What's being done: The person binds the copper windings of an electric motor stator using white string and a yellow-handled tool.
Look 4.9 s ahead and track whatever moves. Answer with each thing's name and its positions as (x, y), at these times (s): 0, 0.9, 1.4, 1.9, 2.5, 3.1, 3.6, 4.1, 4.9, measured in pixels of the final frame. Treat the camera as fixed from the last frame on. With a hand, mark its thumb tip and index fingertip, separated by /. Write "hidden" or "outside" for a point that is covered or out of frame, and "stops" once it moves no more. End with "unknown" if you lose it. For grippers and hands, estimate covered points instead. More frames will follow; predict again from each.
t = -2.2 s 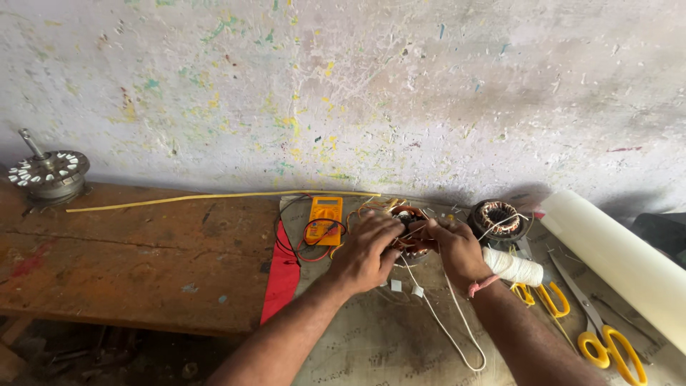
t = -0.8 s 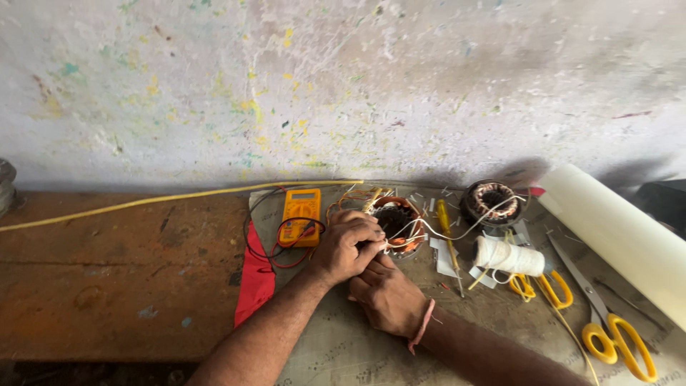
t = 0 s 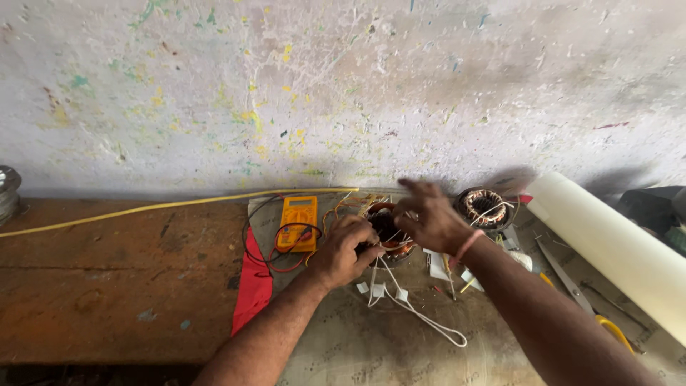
white binding string: (413, 311) (366, 292) (444, 180) (417, 318) (437, 299) (404, 303) (404, 299) (405, 290) (410, 301)
left hand: (383, 252)/(374, 243) (381, 251)/(373, 242) (380, 255)/(374, 240) (415, 354)/(419, 352) (377, 268)/(382, 268) (363, 228)/(356, 214) (391, 182)/(359, 159) (398, 197)/(365, 166) (395, 188)/(374, 162)
right hand: (396, 218)/(395, 215) (391, 233)/(393, 235) (515, 101)/(504, 101) (506, 316)/(466, 312) (434, 210)/(421, 225) (422, 176)/(409, 192) (409, 184)/(404, 202) (413, 182)/(408, 202) (418, 178)/(414, 199)

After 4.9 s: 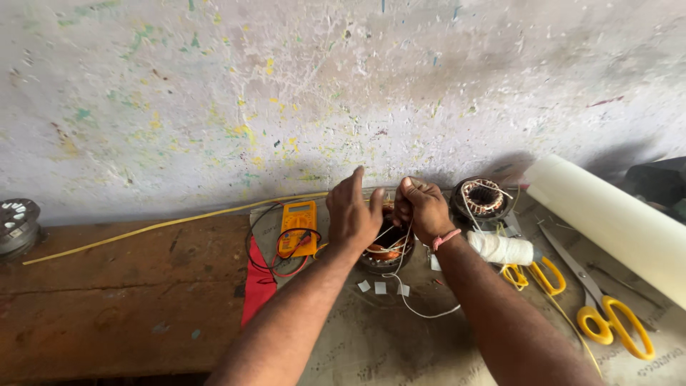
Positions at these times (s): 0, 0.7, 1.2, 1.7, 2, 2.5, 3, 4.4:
white binding string: (405, 298) (410, 313) (410, 317) (406, 313) (410, 315) (411, 314) (418, 317) (394, 338)
large copper-wound motor stator: (386, 238) (381, 236) (379, 239) (381, 237) (384, 239) (381, 237) (384, 238) (373, 246)
left hand: (382, 188)/(360, 165) (362, 252)/(360, 246) (364, 253)/(360, 246) (373, 258)/(371, 253) (374, 258)/(370, 254) (363, 254)/(370, 247) (364, 254)/(371, 247) (344, 377)/(339, 374)
right hand: (404, 176)/(401, 198) (351, 274)/(353, 294) (326, 307)/(332, 303) (325, 311)/(329, 307) (326, 311)/(328, 306) (325, 299)/(341, 306) (322, 306)/(335, 310) (486, 143)/(476, 145)

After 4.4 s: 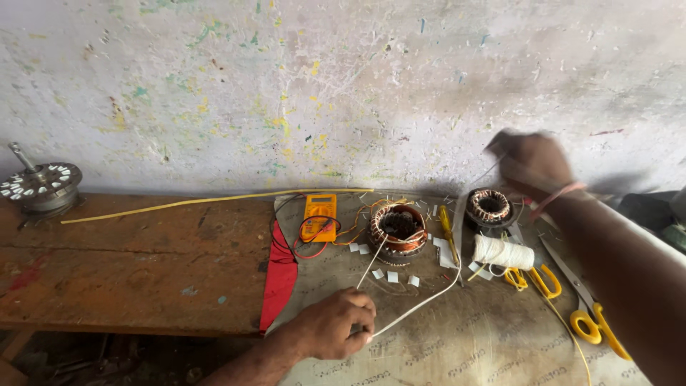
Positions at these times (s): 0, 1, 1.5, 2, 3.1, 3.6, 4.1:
white binding string: (413, 309) (384, 325) (400, 274) (378, 295) (384, 339) stops
left hand: (369, 336)/(364, 335) (350, 353)/(345, 344) (350, 352)/(346, 343) (342, 338)/(339, 325) (378, 262)/(386, 269) (385, 275)/(383, 269) (383, 289)/(377, 290)
right hand: (505, 151)/(496, 152) (395, 279)/(388, 263) (630, 104)/(625, 105) (495, 171)/(494, 175) (390, 291)/(388, 279) (394, 268)/(391, 267) (394, 279)/(390, 282)

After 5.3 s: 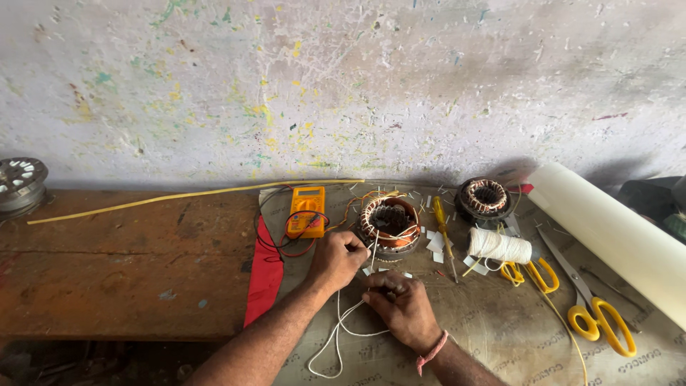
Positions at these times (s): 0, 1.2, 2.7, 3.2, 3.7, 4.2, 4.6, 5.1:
white binding string: (341, 325) (337, 323) (333, 326) (354, 341) (342, 333) (343, 329) stops
left hand: (365, 250)/(362, 253) (362, 244)/(357, 244) (351, 242)/(348, 242) (375, 283)/(374, 279) (355, 268)/(350, 269) (356, 247)/(351, 251) (361, 243)/(355, 248) (367, 241)/(362, 245)
right hand: (367, 296)/(367, 287) (364, 299)/(364, 288) (346, 313)/(351, 297) (390, 273)/(386, 276) (376, 284)/(375, 269) (374, 293)/(373, 282) (372, 296)/(371, 287) (369, 298)/(369, 289)

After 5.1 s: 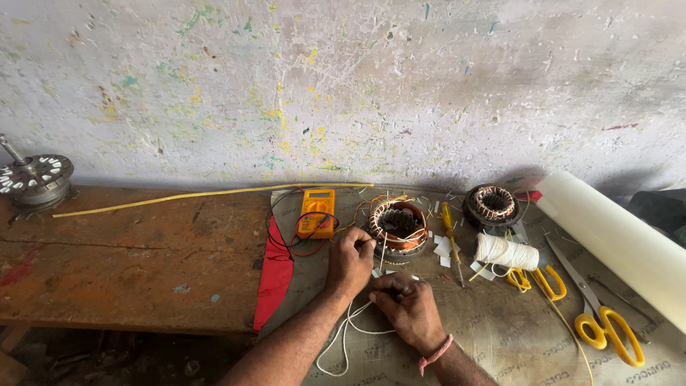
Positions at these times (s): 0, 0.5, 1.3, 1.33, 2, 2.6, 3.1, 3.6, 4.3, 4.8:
yellow-handled screwdriver: (449, 234) (449, 234) (449, 234) (449, 234) (449, 234) (449, 234) (447, 230) (454, 229) (510, 277) (432, 309)
left hand: (373, 241)/(368, 245) (371, 239)/(366, 242) (372, 243)/(381, 233) (373, 244)/(380, 233) (384, 269)/(369, 261) (373, 255)/(370, 245) (376, 253)/(370, 251) (376, 252)/(369, 247) (374, 251)/(370, 250) (372, 248)/(367, 250)
right hand: (374, 295)/(374, 287) (371, 298)/(372, 289) (373, 295)/(376, 285) (374, 294)/(377, 284) (385, 298)/(387, 300) (379, 300)/(382, 301) (443, 270)/(454, 263) (462, 258)/(462, 247) (432, 286)/(436, 277) (384, 273)/(387, 266)

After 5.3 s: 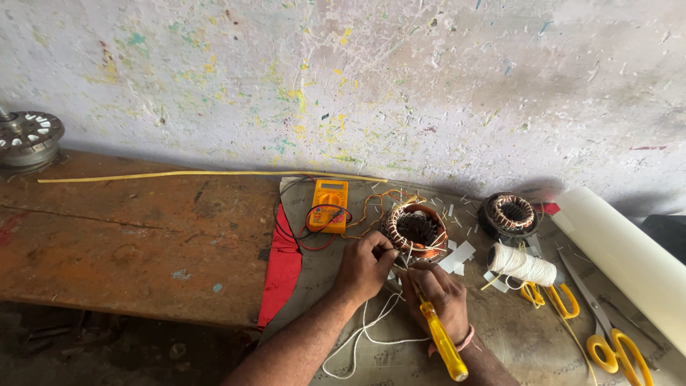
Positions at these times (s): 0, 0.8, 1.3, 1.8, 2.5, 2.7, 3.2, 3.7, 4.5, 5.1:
yellow-handled screwdriver: (431, 317) (391, 319) (400, 324) (396, 324) (404, 335) (499, 323) (504, 312) (509, 302) stops
right hand: (402, 277)/(410, 274) (394, 286)/(399, 282) (398, 292)/(400, 284) (397, 289)/(399, 283) (401, 296)/(404, 291) (456, 279)/(461, 289) (483, 239)/(487, 236) (419, 240)/(410, 238) (414, 236)/(411, 231) (421, 230)/(422, 221)

